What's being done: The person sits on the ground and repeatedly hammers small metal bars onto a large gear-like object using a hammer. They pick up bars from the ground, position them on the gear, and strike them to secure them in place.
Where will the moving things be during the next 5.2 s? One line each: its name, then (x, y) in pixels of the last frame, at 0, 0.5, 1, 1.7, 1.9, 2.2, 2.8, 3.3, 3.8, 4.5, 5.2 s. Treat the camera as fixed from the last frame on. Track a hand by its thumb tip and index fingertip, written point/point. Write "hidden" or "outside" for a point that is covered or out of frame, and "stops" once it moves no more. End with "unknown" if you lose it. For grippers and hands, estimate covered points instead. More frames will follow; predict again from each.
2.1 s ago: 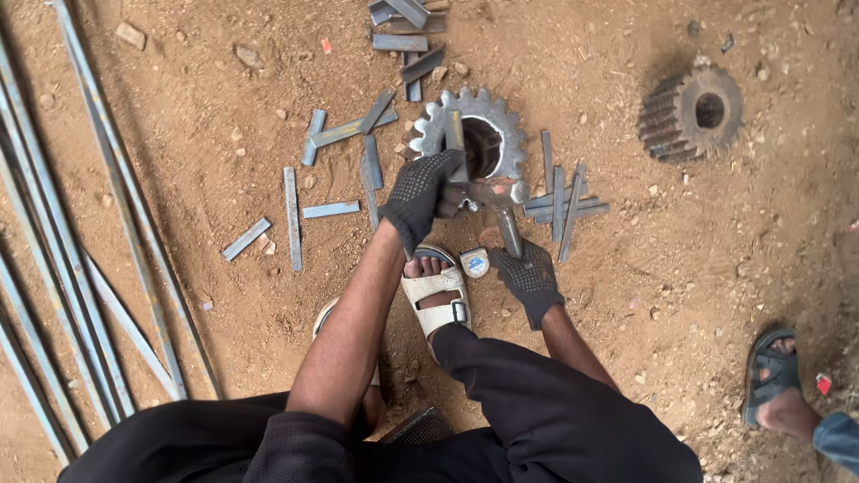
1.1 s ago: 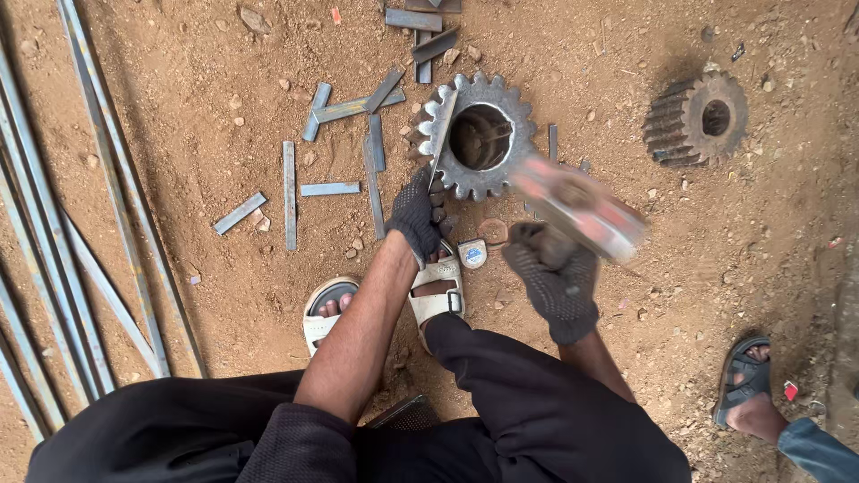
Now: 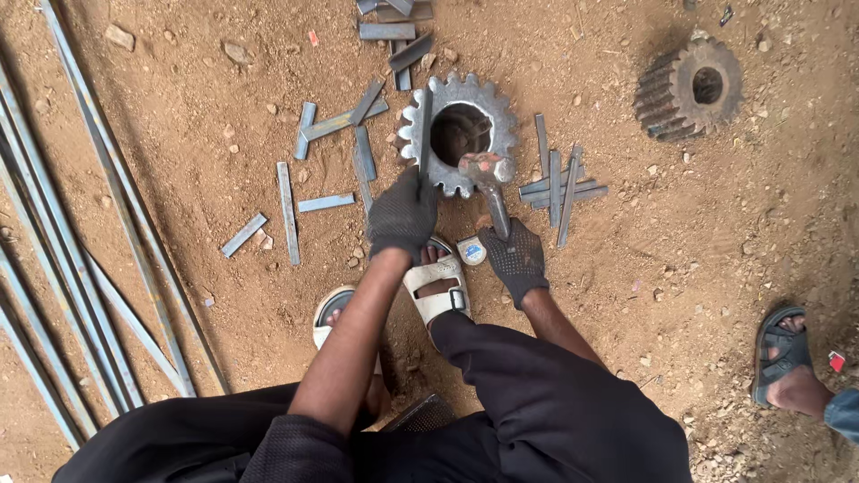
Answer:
steel hammer with red-marked head: (491, 188) (492, 190) (509, 187) (694, 157) (543, 133) (494, 197) (477, 176) (480, 172) (480, 174) (486, 176) (503, 173)
medium-length wide flat steel bar: (425, 134) (431, 129) (490, 130) (491, 137) (485, 142) (458, 109) (549, 152) stops
short blue flat steel bar: (326, 203) (326, 203) (326, 203) (326, 203) (326, 203) (326, 203) (326, 203) (319, 201) (320, 204) (413, 133) (456, 159)
left hand: (431, 181)/(421, 178) (435, 139)/(439, 153) (457, 167)/(450, 165) (456, 170)/(453, 173) (453, 172)/(449, 172) (466, 146)/(446, 157) (307, 156)/(298, 171) (327, 210)/(322, 205) (333, 207)/(317, 200) (419, 144)/(416, 132) (445, 171)/(446, 150)
right hand: (482, 231)/(498, 231) (482, 234)/(495, 237) (494, 238)/(502, 239) (590, 179)/(593, 175) (525, 190)/(516, 193) (490, 234)/(505, 237) (467, 216)/(481, 214) (466, 219)/(481, 218) (467, 220)/(482, 218) (472, 221)/(487, 220) (517, 230)/(525, 226)

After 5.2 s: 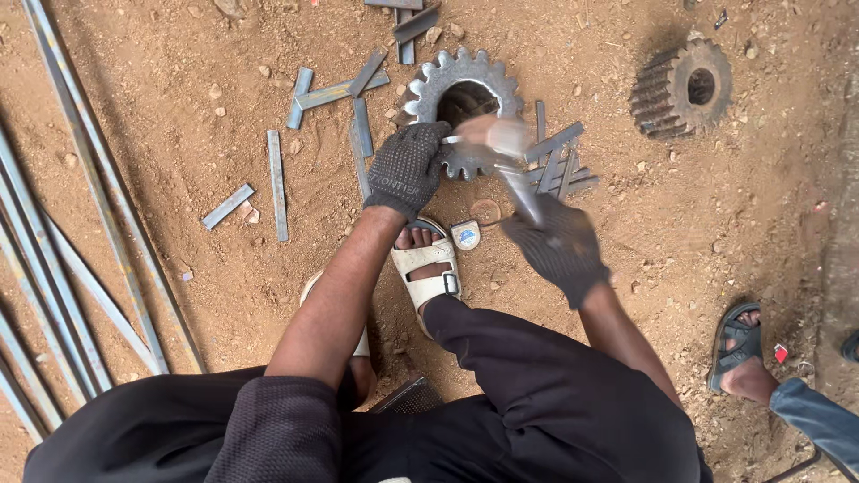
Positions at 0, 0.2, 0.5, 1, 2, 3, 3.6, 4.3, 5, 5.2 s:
steel hammer with red-marked head: (503, 158) (555, 158) (527, 160) (495, 186) (536, 187) (485, 200) (480, 195) (484, 214) (531, 152) (493, 147)
short blue flat steel bar: (450, 140) (442, 136) (452, 141) (417, 117) (457, 154) (594, 185) stops
long narrow flat steel bar: (277, 185) (277, 185) (277, 185) (277, 185) (277, 185) (247, 167) (302, 144) (485, 123) (485, 109) (482, 116)
left hand: (441, 151)/(444, 129) (440, 156)/(445, 129) (442, 154)/(446, 130) (410, 105)/(420, 123) (449, 131)/(455, 157) (271, 170)/(250, 172) (312, 150)/(306, 151) (460, 110)/(393, 66) (457, 152)/(379, 112) (455, 155)/(387, 114)
right hand: (513, 218)/(521, 215) (527, 231)/(542, 218) (523, 233)/(514, 213) (483, 243)/(501, 242) (507, 240)/(493, 243) (475, 238)/(466, 251) (477, 234)/(469, 248) (479, 238)/(471, 246) (497, 207)/(497, 210) (479, 203)/(476, 205)

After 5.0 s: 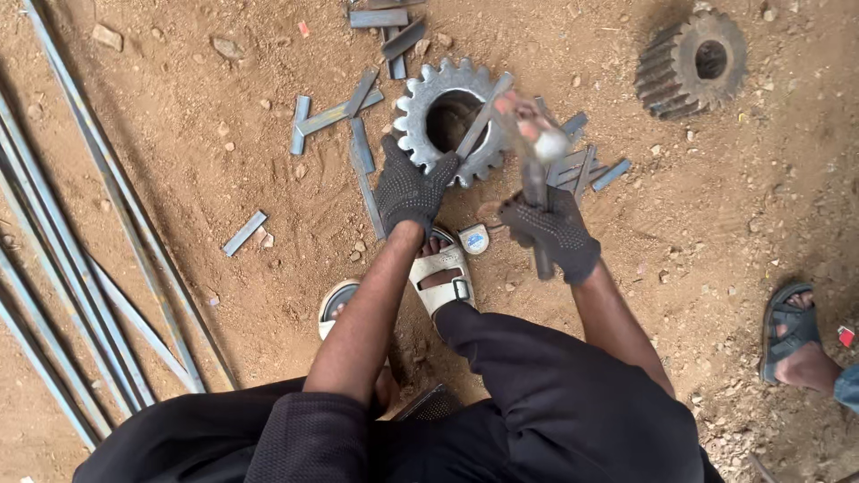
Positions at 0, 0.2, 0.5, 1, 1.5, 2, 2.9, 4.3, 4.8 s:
steel hammer with red-marked head: (532, 154) (495, 155) (505, 191) (492, 171) (483, 157) (470, 149) (487, 154) stops
long narrow flat steel bar: (481, 121) (480, 128) (472, 120) (465, 128) (460, 117) (446, 109) (462, 101) stops
left hand: (459, 165)/(383, 140) (458, 168)/(390, 140) (452, 157)/(395, 139) (454, 185)/(404, 166) (443, 184)/(408, 166) (418, 178)/(400, 174) (324, 196)/(292, 223) (321, 173)/(308, 184) (419, 132)/(330, 116)
right hand: (506, 213)/(507, 215) (489, 211)/(488, 214) (487, 221)/(489, 224) (472, 204)/(474, 213) (466, 198)/(472, 206) (469, 194)/(475, 203) (471, 188)/(477, 195) (468, 191)/(473, 200) (469, 193)/(478, 206)

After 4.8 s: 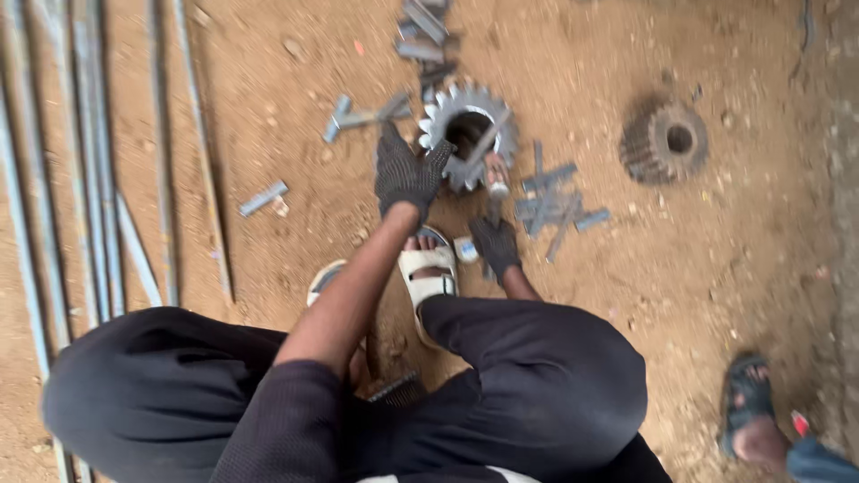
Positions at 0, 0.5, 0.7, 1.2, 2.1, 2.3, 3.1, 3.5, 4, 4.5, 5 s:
steel hammer with red-marked head: (497, 190) (496, 206) (494, 213) (519, 176) (497, 208) (496, 209) (496, 211) (494, 214) (516, 183) (532, 185) (520, 201)
long narrow flat steel bar: (485, 144) (489, 146) (484, 144) (483, 144) (472, 149) (472, 143) (465, 151) (467, 148) (461, 168) (459, 191) (432, 147)
left hand: (451, 145)/(384, 119) (473, 174)/(419, 123) (471, 166)/(414, 129) (469, 170)/(414, 127) (464, 193)/(464, 175) (481, 183)/(463, 162) (461, 163)/(461, 178) (458, 152)/(466, 169) (458, 191)/(449, 229) (499, 234)/(481, 210) (441, 162)/(416, 134)
right hand: (474, 223)/(479, 236) (472, 226)/(477, 235) (470, 234)/(473, 239) (494, 209)/(494, 209) (474, 240)/(474, 241) (472, 240)/(474, 248) (473, 241)/(473, 250) (472, 242)/(473, 253) (482, 215)/(482, 216) (501, 228)/(503, 235) (494, 249)/(493, 252)

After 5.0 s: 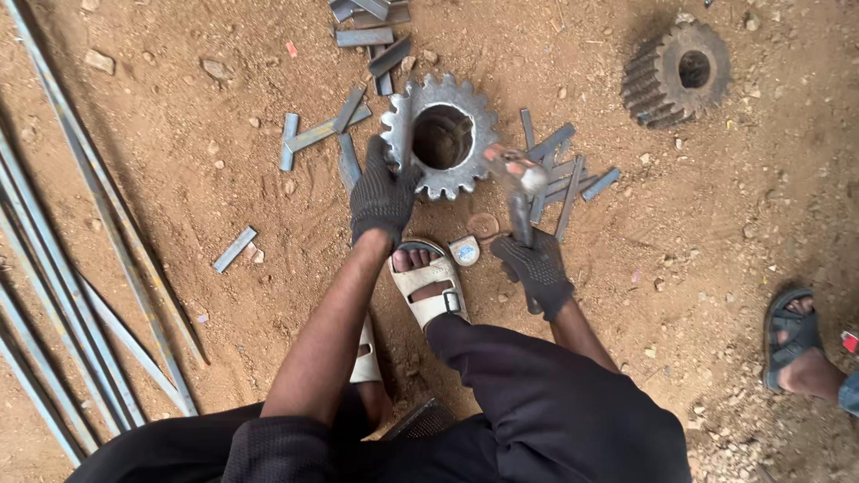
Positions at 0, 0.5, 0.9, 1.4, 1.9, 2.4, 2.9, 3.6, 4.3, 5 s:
steel hammer with red-marked head: (517, 185) (490, 202) (495, 202) (495, 192) (517, 144) (523, 155) (505, 180) (495, 173) (508, 200) (508, 183)
long narrow flat steel bar: (407, 131) (401, 118) (436, 133) (464, 130) (466, 134) (463, 131) (454, 141) (443, 148) (496, 115) (549, 191)
left hand: (417, 168)/(381, 138) (422, 163)/(421, 180) (431, 134)/(452, 156) (454, 186)/(438, 202) (460, 178)/(448, 188) (461, 181)/(448, 191) (451, 161)/(464, 184) (455, 193)/(453, 226) (487, 201)/(476, 201) (372, 214)/(357, 220)
right hand: (498, 247)/(497, 247) (480, 247)/(483, 249) (481, 248)/(486, 253) (484, 247)/(486, 249) (513, 214)/(515, 220) (503, 216)/(507, 219) (494, 233)/(495, 238) (487, 236)/(493, 239) (486, 244)/(489, 255) (480, 218)/(480, 223)

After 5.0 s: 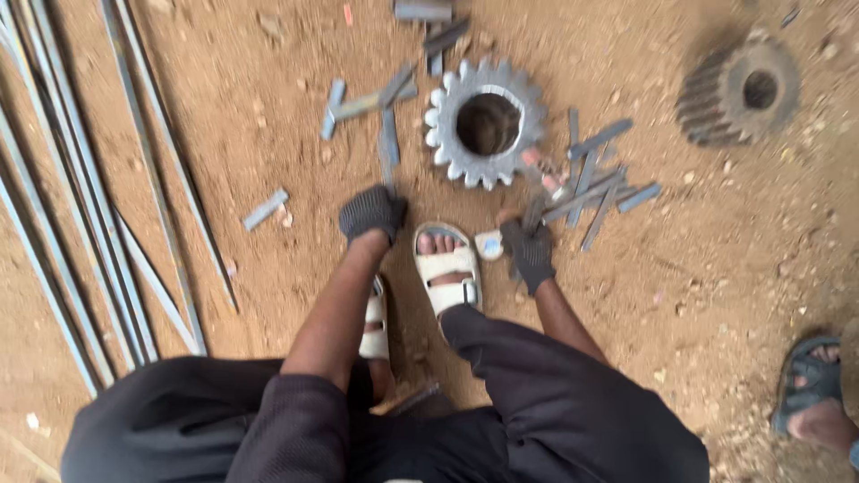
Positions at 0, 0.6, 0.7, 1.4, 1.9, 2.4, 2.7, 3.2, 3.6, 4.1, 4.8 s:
steel hammer with red-marked head: (541, 188) (538, 181) (538, 182) (521, 153) (523, 188) (520, 186) (516, 187) (514, 166) stops
long narrow dark flat steel bar: (389, 181) (416, 109) (465, 99) (478, 129) (478, 126) (472, 116) (472, 128) (472, 113) (470, 109) (482, 138) (480, 138)
left hand: (403, 200)/(387, 203) (416, 154)/(413, 156) (455, 143)/(445, 133) (476, 165)/(429, 131) (464, 170)/(458, 191) (459, 152)/(476, 179) (465, 165)/(476, 191) (462, 166)/(463, 184) (471, 176)/(466, 165) (475, 176)/(469, 204) (336, 125)/(326, 119)
right hand: (507, 220)/(507, 225) (506, 217)/(504, 220) (504, 216)/(504, 222) (507, 210)/(511, 225) (506, 223)/(510, 231) (501, 230)/(507, 230) (501, 229)/(502, 210) (496, 207)/(498, 213) (495, 203)/(500, 208) (494, 207)/(497, 214) (495, 212)/(498, 218)

